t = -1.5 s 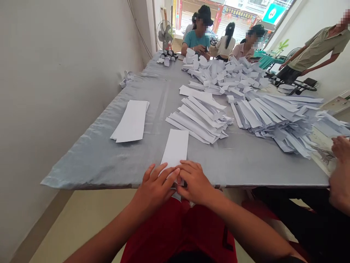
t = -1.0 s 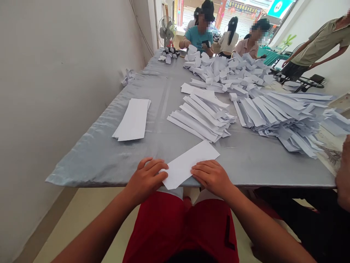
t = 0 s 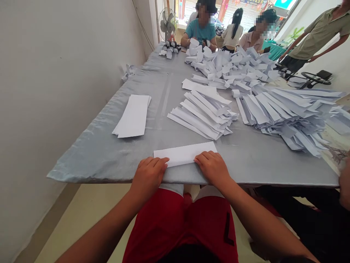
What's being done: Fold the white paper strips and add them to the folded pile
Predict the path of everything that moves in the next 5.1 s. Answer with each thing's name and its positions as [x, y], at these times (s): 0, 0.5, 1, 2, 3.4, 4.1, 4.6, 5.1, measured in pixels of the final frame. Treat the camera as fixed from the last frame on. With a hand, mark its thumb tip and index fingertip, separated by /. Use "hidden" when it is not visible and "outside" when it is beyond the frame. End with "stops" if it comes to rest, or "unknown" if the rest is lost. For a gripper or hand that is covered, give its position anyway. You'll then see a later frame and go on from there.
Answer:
left hand: [164, 164]/[168, 162] [175, 178]/[181, 170] [181, 184]/[181, 167] [158, 179]/[163, 167] [168, 162]/[176, 153] [168, 164]/[177, 155] [168, 164]/[176, 156] [161, 163]/[166, 155]
right hand: [196, 158]/[197, 161] [194, 155]/[195, 158] [184, 173]/[179, 164] [214, 167]/[210, 158] [189, 158]/[187, 151] [187, 161]/[176, 153] [189, 161]/[179, 154] [213, 156]/[209, 149]

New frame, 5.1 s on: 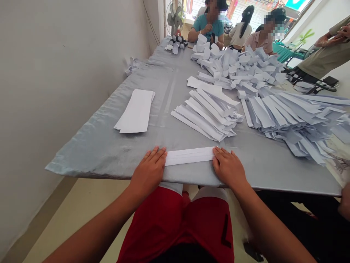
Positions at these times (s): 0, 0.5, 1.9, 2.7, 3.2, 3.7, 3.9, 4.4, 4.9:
white paper strip: [189, 156] [187, 157] [180, 162] [185, 181] [179, 191] [176, 183] [165, 178] [216, 94] [216, 100]
left hand: [163, 161]/[168, 153] [161, 161]/[166, 153] [167, 156]/[163, 143] [177, 148]/[176, 150] [175, 145]/[176, 146] [179, 149]/[178, 137] [175, 146]/[175, 133] [134, 128]/[136, 126] [141, 134]/[141, 128]
right hand: [216, 157]/[212, 149] [194, 158]/[195, 146] [185, 168]/[184, 163] [184, 147]/[182, 148] [185, 147]/[182, 147] [180, 157]/[175, 143] [191, 148]/[181, 140] [244, 103]/[239, 103] [226, 117]/[230, 106]

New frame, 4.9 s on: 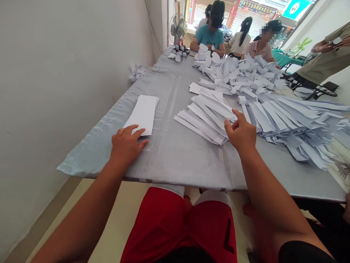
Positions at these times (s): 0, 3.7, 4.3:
white paper strip: [143, 115] [186, 147] [182, 144]
left hand: [145, 138]/[145, 132] [189, 167]/[189, 166] [181, 163]/[182, 161]

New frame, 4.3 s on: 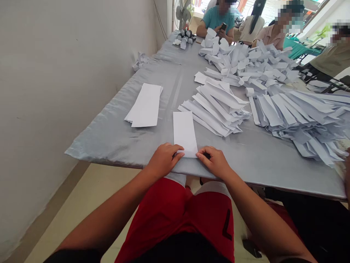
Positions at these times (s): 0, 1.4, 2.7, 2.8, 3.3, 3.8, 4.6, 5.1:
white paper strip: [185, 134] [192, 138] stops
left hand: [184, 153]/[184, 151] [183, 156]/[183, 149] [189, 180]/[191, 166] [188, 180]/[191, 165] [187, 182]/[192, 166] [189, 184]/[192, 167] [190, 183]/[192, 168] [178, 171]/[182, 161]
right hand: [197, 154]/[198, 157] [199, 154]/[198, 156] [199, 154]/[198, 157] [199, 154]/[198, 157] [196, 161]/[192, 155] [203, 172]/[200, 162] [197, 171]/[193, 163] [202, 172]/[199, 163]

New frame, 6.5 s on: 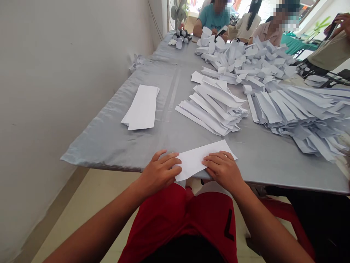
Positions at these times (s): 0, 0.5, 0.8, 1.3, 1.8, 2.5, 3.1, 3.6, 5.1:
white paper strip: [202, 159] [200, 153] stops
left hand: [177, 169]/[178, 174] [172, 160]/[175, 165] [174, 157]/[177, 158] [188, 177]/[189, 163] [189, 180]/[189, 160] [188, 179]/[189, 160] [185, 178]/[187, 160] [183, 178]/[185, 161] [183, 175]/[185, 162]
right hand: [206, 164]/[202, 163] [207, 163]/[205, 162] [209, 159]/[207, 158] [208, 157]/[207, 157] [193, 174]/[190, 161] [200, 171]/[194, 159] [208, 172]/[203, 157] [218, 164]/[213, 152] [207, 155]/[208, 140]

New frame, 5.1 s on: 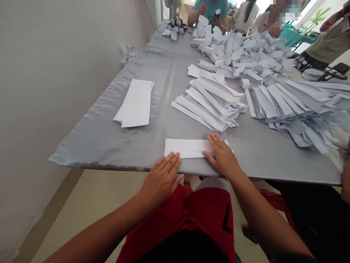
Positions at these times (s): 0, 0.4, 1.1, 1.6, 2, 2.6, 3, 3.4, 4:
left hand: [180, 173]/[182, 159] [165, 165]/[168, 159] [173, 147]/[179, 144] [183, 157]/[185, 147] [182, 159]/[184, 151] [182, 159]/[184, 151] [176, 159]/[179, 151] [166, 158]/[172, 150] [167, 159]/[171, 150]
right hand: [205, 151]/[206, 136] [203, 152]/[205, 138] [202, 152]/[202, 142] [202, 153]/[200, 146] [203, 154]/[198, 146] [203, 155]/[191, 149] [213, 157]/[201, 148] [224, 155]/[215, 145] [213, 155]/[206, 147]

